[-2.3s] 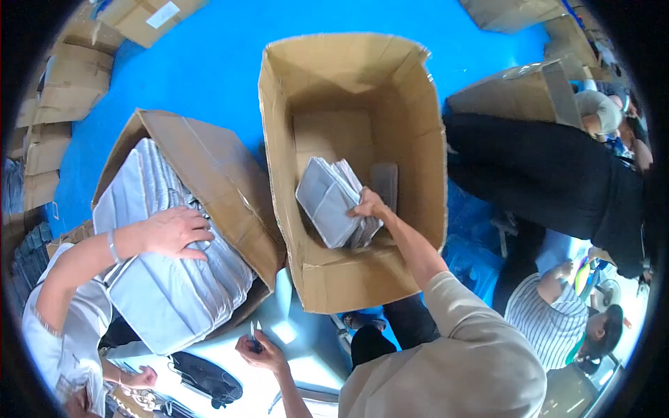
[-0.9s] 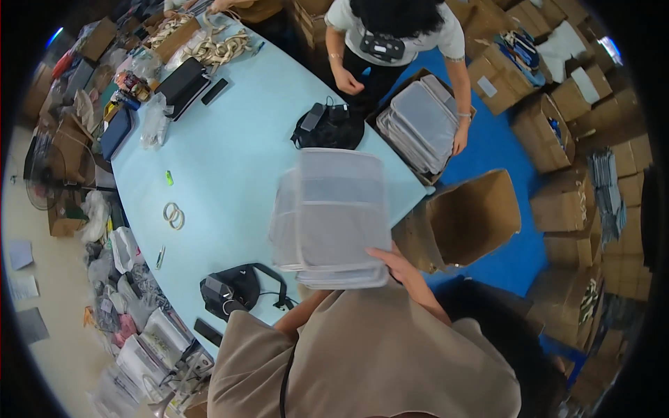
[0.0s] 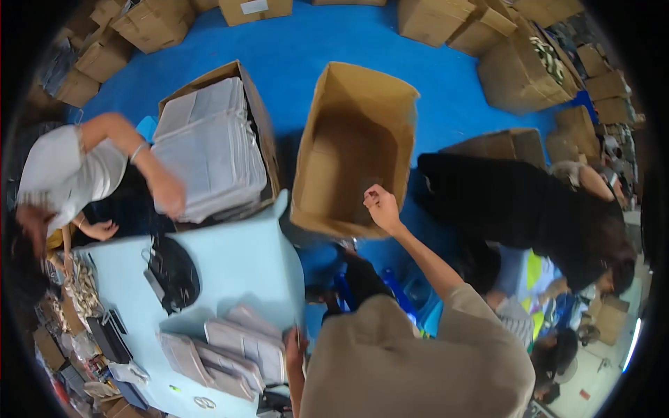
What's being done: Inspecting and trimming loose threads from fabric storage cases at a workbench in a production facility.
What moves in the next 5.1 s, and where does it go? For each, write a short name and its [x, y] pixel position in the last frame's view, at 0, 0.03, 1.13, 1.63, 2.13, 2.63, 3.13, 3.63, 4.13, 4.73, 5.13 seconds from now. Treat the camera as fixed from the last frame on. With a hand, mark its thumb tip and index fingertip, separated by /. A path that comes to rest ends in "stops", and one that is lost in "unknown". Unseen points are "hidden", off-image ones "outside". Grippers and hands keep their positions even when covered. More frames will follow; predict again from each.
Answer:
gray zippered fabric case: [368, 203] [368, 203] [326, 190] [343, 190] [259, 343] [231, 394] [219, 410] [231, 414] [231, 387] [231, 389] [229, 394]
thread snips: hidden hidden hidden hidden [243, 360] [249, 417] outside outside [285, 387] [252, 398] [260, 398]
left hand: [292, 332]/[296, 338] [290, 332]/[294, 337] [301, 339]/[305, 348] [291, 334]/[297, 331] [243, 365]/[257, 346] [245, 406]/[254, 412] outside outside [275, 393]/[279, 383] [250, 396]/[254, 389] [253, 399]/[253, 389]
right hand: [362, 202]/[362, 202] [359, 188]/[360, 188] [332, 188]/[337, 189] [352, 190]/[357, 191] [285, 360]/[284, 354] [261, 393]/[241, 382] [277, 363]/[267, 354] [259, 336]/[252, 327] [247, 334]/[240, 324] [239, 377]/[225, 367] [242, 378]/[240, 370]

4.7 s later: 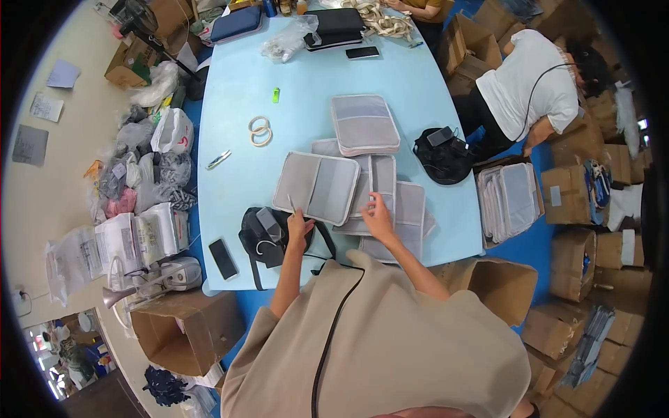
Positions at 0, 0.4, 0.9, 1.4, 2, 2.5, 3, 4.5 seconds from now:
gray zippered fabric case: [317, 187] [310, 183] [355, 215] [400, 219] [390, 221] [393, 226] stops
thread snips: [293, 207] [300, 219] [292, 237] [360, 250] [348, 230] [345, 220] [352, 250] [359, 239]
left hand: [299, 207]/[305, 211] [303, 213]/[311, 212] [319, 248]/[306, 232] [375, 254]/[363, 253] [372, 238]/[348, 246] [363, 224]/[349, 225] [366, 248]/[354, 245] [365, 237]/[354, 241]
right hand: [360, 209]/[369, 195] [336, 204]/[344, 202] [390, 194]/[398, 201] [429, 183]/[436, 194] [397, 229]/[394, 218] [393, 233]/[394, 230] [389, 230]/[390, 227] [397, 236]/[396, 236]

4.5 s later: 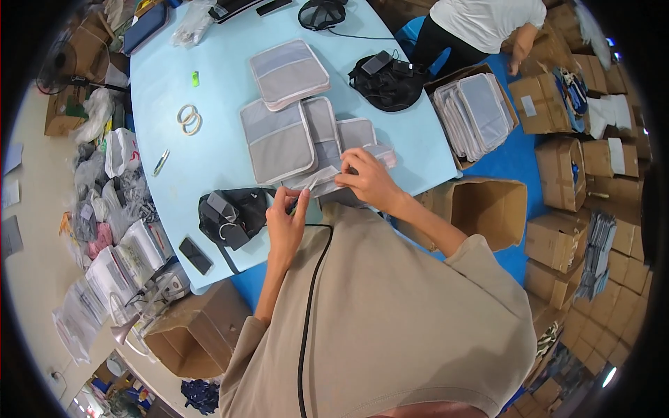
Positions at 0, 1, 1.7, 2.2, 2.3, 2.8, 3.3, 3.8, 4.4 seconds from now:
gray zippered fabric case: [334, 178] [332, 178] [328, 180] [329, 181] [328, 181] [331, 180] [331, 185] [342, 195] [342, 194]
thread snips: [301, 195] [295, 192] [293, 198] [304, 208] [305, 208] [303, 211] [277, 221] [293, 227] [295, 226]
left hand: [305, 192]/[298, 199] [295, 189]/[289, 194] [295, 199]/[287, 201] [310, 205]/[298, 205] [312, 206]/[300, 206] [313, 206]/[301, 212] [282, 212]/[277, 213] [296, 224]/[291, 225] [303, 224]/[291, 224]
right hand: [343, 182]/[342, 181] [340, 183]/[335, 181] [333, 183]/[330, 182] [327, 184]/[324, 184] [328, 184]/[324, 183] [331, 184]/[327, 184] [315, 205]/[314, 198] [329, 226]/[329, 224] [333, 220]/[330, 215]

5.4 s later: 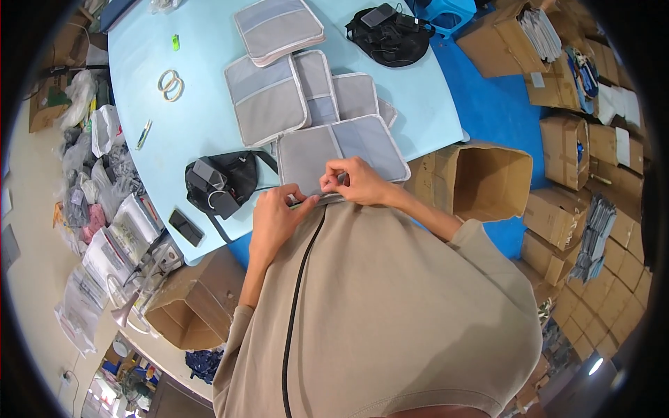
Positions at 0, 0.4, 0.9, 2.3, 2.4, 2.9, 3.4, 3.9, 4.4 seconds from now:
gray zippered fabric case: [341, 157] [340, 156] [340, 156] [325, 127] [324, 127] [323, 124] [327, 120] stops
thread snips: [308, 200] [297, 200] [289, 199] [258, 157] [256, 158] [283, 167] [287, 152] [290, 147] [292, 144]
left hand: [315, 200]/[298, 204] [310, 199]/[294, 205] [302, 194]/[289, 201] [276, 152]/[275, 162] [270, 153]/[272, 161] [295, 160]/[282, 147] [299, 150]/[285, 136] [299, 148]/[288, 135] [301, 143]/[290, 134]
right hand: [330, 187]/[340, 183] [341, 181]/[344, 176] [338, 188]/[338, 180] [306, 137]/[298, 134] [304, 136]/[300, 131] [306, 124]/[302, 116] [304, 119]/[306, 111] stops

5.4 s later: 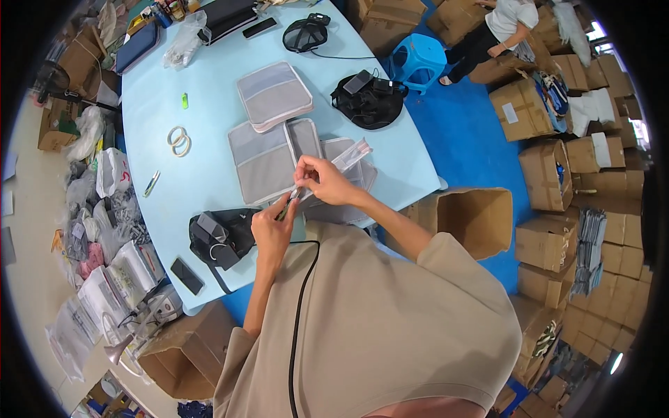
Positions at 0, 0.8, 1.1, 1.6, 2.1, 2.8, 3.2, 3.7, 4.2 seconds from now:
gray zippered fabric case: [322, 178] [316, 182] [318, 183] [319, 183] [316, 177] [318, 176] [319, 174] [318, 178] [296, 172]
thread snips: [290, 204] [275, 190] [278, 190] [273, 185] [325, 198] [327, 188] [306, 185] [300, 195] [279, 196]
left hand: [295, 201]/[286, 193] [286, 189]/[274, 179] [290, 190]/[276, 179] [280, 181]/[267, 177] [333, 197]/[320, 192] [334, 189]/[324, 187] [314, 182]/[308, 180] [314, 192]/[309, 184] [294, 193]/[287, 183]
right hand: [299, 183]/[303, 179] [353, 176]/[346, 168] [354, 177]/[347, 178] [355, 175]/[349, 175] [346, 169]/[346, 167] [348, 165]/[347, 163] [356, 179]/[364, 174] [345, 176]/[352, 167] [315, 158]/[318, 155]

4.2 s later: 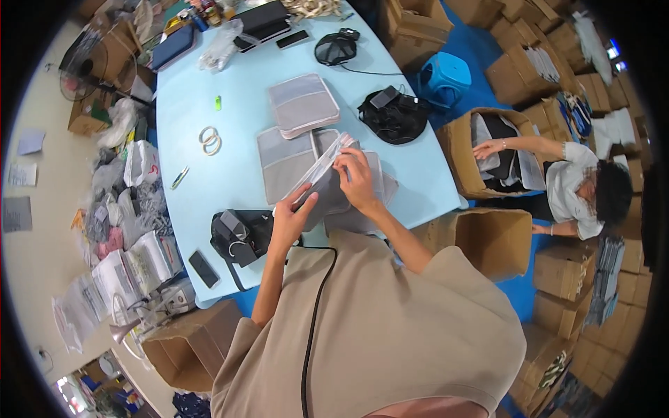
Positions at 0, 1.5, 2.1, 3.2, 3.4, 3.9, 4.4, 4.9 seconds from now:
gray zippered fabric case: [318, 178] [345, 174] [345, 175] [341, 180] [330, 176] [310, 188] [303, 188] [303, 181]
thread snips: [300, 199] [300, 219] [308, 207] [293, 197] [281, 196] [254, 202] [244, 214] [246, 198]
left hand: [314, 197]/[309, 187] [307, 219]/[300, 211] [312, 208]/[306, 198] [297, 189]/[302, 195] [285, 191]/[286, 199] [254, 193]/[259, 202] [237, 202]/[243, 214] [244, 190]/[254, 202]
right hand: [337, 166]/[340, 163] [328, 193]/[323, 190] [326, 194]/[321, 191] [383, 176]/[388, 174] [381, 174]/[382, 169] [356, 182]/[342, 169] [351, 177]/[340, 159] [352, 195]/[342, 170]

